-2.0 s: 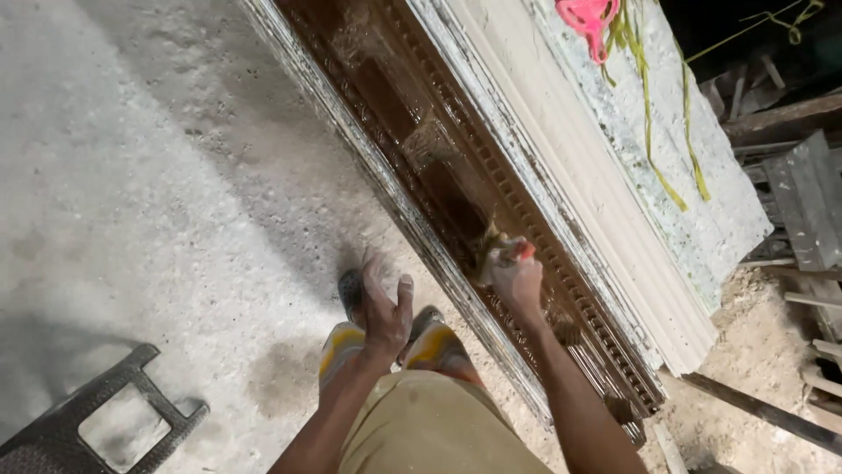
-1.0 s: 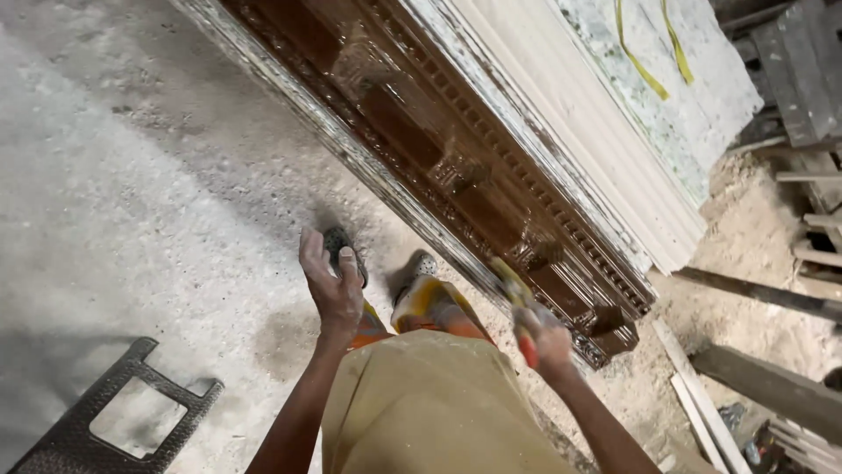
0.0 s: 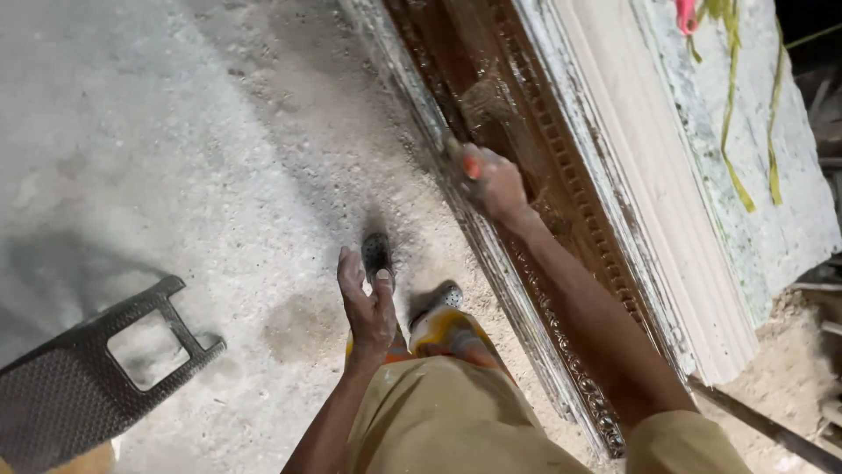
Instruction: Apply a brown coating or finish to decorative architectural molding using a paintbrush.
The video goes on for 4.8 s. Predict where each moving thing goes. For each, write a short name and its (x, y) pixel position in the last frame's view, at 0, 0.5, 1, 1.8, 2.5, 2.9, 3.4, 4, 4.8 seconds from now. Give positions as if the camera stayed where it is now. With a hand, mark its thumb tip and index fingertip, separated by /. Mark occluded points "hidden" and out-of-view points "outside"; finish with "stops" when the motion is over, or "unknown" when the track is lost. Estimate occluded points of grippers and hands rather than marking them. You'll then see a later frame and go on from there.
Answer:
paintbrush with red-tipped wooden handle: (462, 161) (489, 102) (520, 90) (540, 113) (534, 131) (503, 106) (489, 91) (521, 73) outside
left hand: (385, 277)/(354, 255) (328, 248)/(295, 233) (325, 219)/(289, 200) outside outside outside outside outside outside
right hand: (463, 161)/(462, 148) (488, 93)/(494, 87) (502, 67)/(527, 82) (526, 93)/(536, 133) (540, 123)/(527, 146) (503, 97)/(508, 102) (496, 82)/(495, 88) (529, 51)/(513, 72) outside

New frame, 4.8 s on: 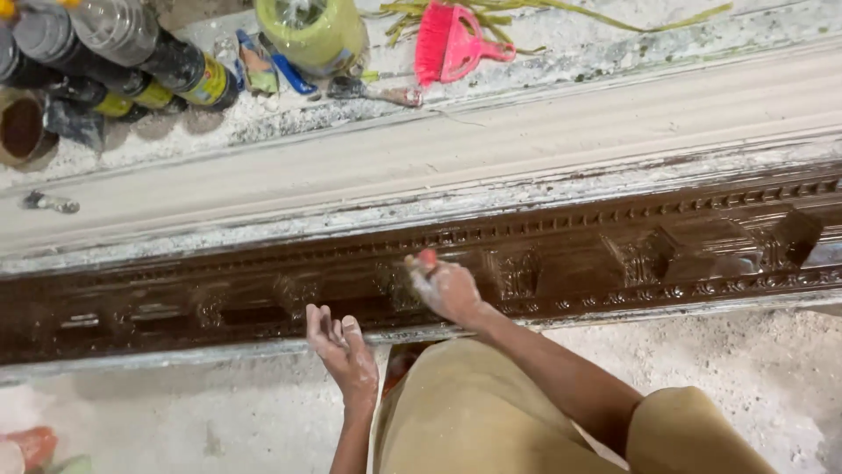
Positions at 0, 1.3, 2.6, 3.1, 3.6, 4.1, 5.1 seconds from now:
paintbrush with red-tipped wooden handle: (421, 267) (413, 261) (393, 320) (288, 286) (297, 285) (281, 298) (309, 276)
left hand: (346, 325)/(315, 311) (195, 319)/(186, 299) (203, 322)/(200, 294) (206, 328)/(201, 303) (176, 352)/(169, 334) (168, 358)/(147, 346) (39, 333)/(48, 308)
right hand: (416, 269)/(413, 251) (405, 273)/(423, 291) (387, 316)/(393, 315) (290, 290)/(297, 288) (291, 285)/(297, 283) (265, 306)/(289, 315) (287, 267)/(315, 277)

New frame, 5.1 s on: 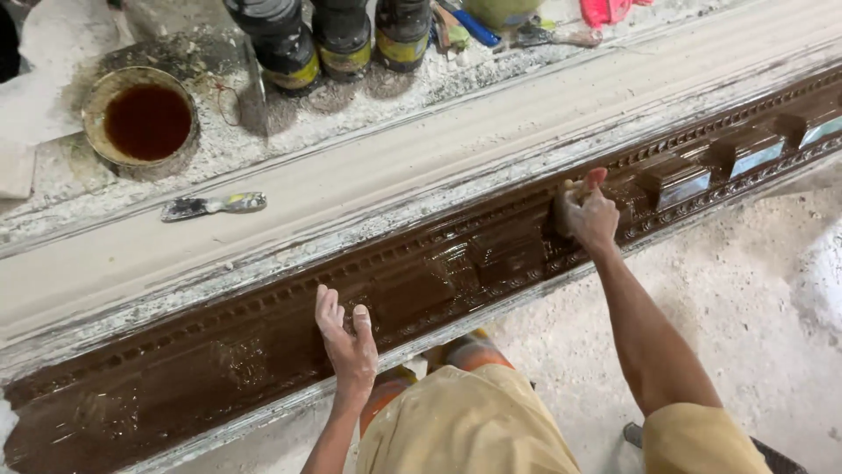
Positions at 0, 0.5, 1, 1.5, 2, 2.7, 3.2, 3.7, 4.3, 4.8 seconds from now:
paintbrush with red-tipped wooden handle: (578, 195) (489, 235) (451, 264) (516, 242) (580, 280) (408, 356) (417, 343) outside (535, 294) (341, 283)
left hand: (363, 312)/(333, 293) (359, 334)/(326, 318) (380, 316)/(346, 301) (354, 342)/(318, 328) (357, 341)/(317, 327) (252, 440)/(215, 437) (236, 444)/(209, 434) outside outside/(156, 471) outside/(167, 473)
right hand: (560, 190)/(566, 201) (480, 243)/(484, 247) (455, 276)/(448, 254) (515, 241)/(515, 251) (579, 284)/(556, 272) (408, 364)/(382, 349) (429, 349)/(400, 350) outside (536, 307)/(525, 295) (335, 290)/(341, 272)

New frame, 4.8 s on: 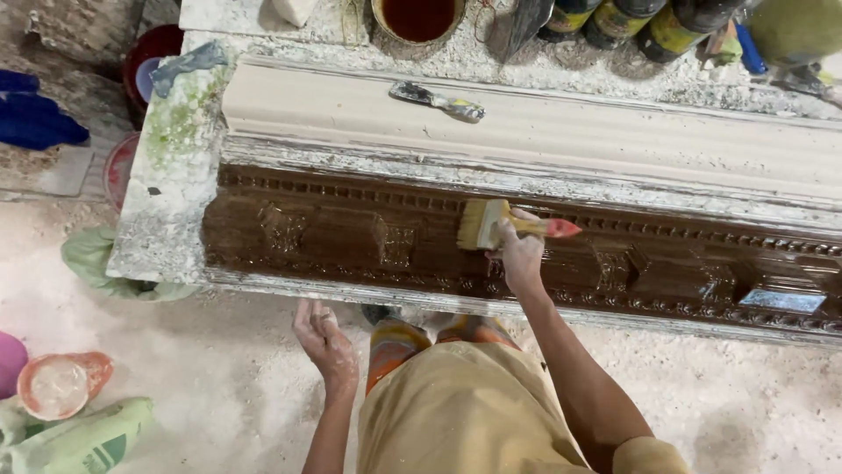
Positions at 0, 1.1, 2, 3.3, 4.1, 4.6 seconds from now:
paintbrush with red-tipped wooden handle: (510, 225) (417, 240) (321, 221) (223, 149) (233, 167) (522, 222)
left hand: (328, 320)/(312, 301) (290, 332)/(271, 325) (226, 385)/(212, 375) (232, 407)/(207, 401) (243, 395)/(222, 388) (328, 306)/(306, 289)
right hand: (505, 228)/(513, 216) (412, 244)/(424, 250) (330, 223)/(318, 209) (213, 161)/(229, 153) (220, 173)/(233, 163) (531, 231)/(528, 218)

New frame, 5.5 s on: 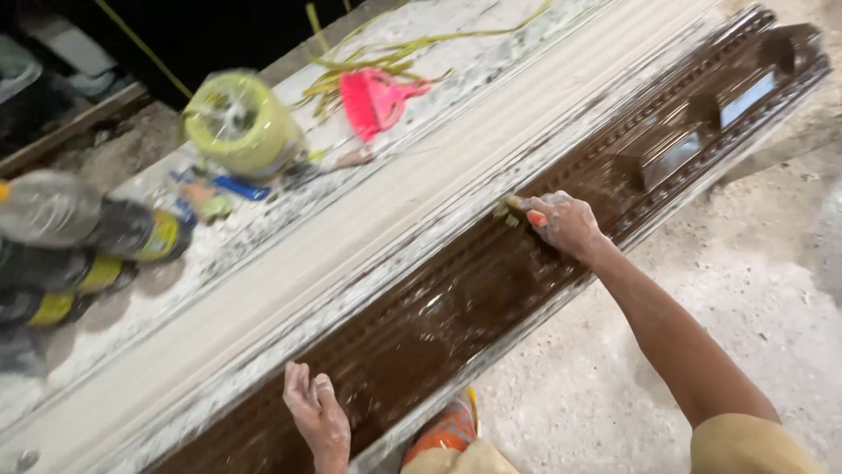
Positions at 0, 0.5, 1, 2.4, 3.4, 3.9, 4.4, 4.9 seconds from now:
paintbrush with red-tipped wooden handle: (520, 209) (663, 101) outside (808, 43) (694, 83) (667, 90) outside (780, 29)
left hand: (323, 384)/(300, 370) (451, 253)/(416, 237) (571, 229)/(536, 228) (640, 173)/(602, 172) (637, 205)/(597, 204) (642, 205)/(604, 203) (643, 212)/(604, 210) (650, 189)/(615, 184)
right hand: (532, 219)/(530, 206) (671, 104)/(669, 95) outside (806, 46)/(793, 38) (700, 80)/(705, 84) (675, 93)/(693, 91) outside/(783, 2) (779, 30)/(790, 41)

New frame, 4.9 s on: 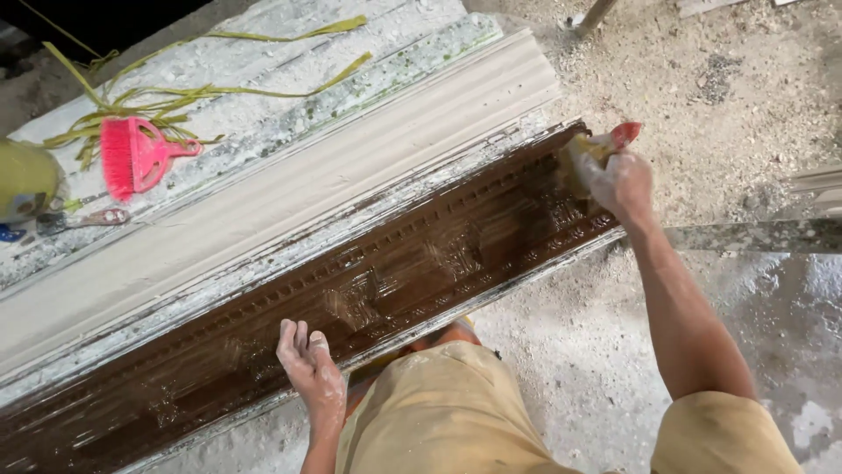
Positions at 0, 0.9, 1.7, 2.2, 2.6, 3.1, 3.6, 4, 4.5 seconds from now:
paintbrush with red-tipped wooden handle: (593, 153) (522, 210) (429, 282) (349, 292) (259, 349) (239, 311) (261, 277) (239, 362) (124, 400)
left hand: (318, 341)/(293, 325) (340, 324)/(314, 306) (268, 369)/(245, 357) (170, 418)/(155, 400) (96, 446)/(81, 431) (112, 471)/(103, 455) outside outside outside
right hand: (590, 156)/(602, 170) (516, 201)/(520, 196) (415, 287)/(415, 270) (332, 300)/(340, 280) (246, 358)/(247, 342) (248, 315)/(257, 299) (251, 282)/(275, 266) (224, 378)/(243, 358) (129, 409)/(133, 401)

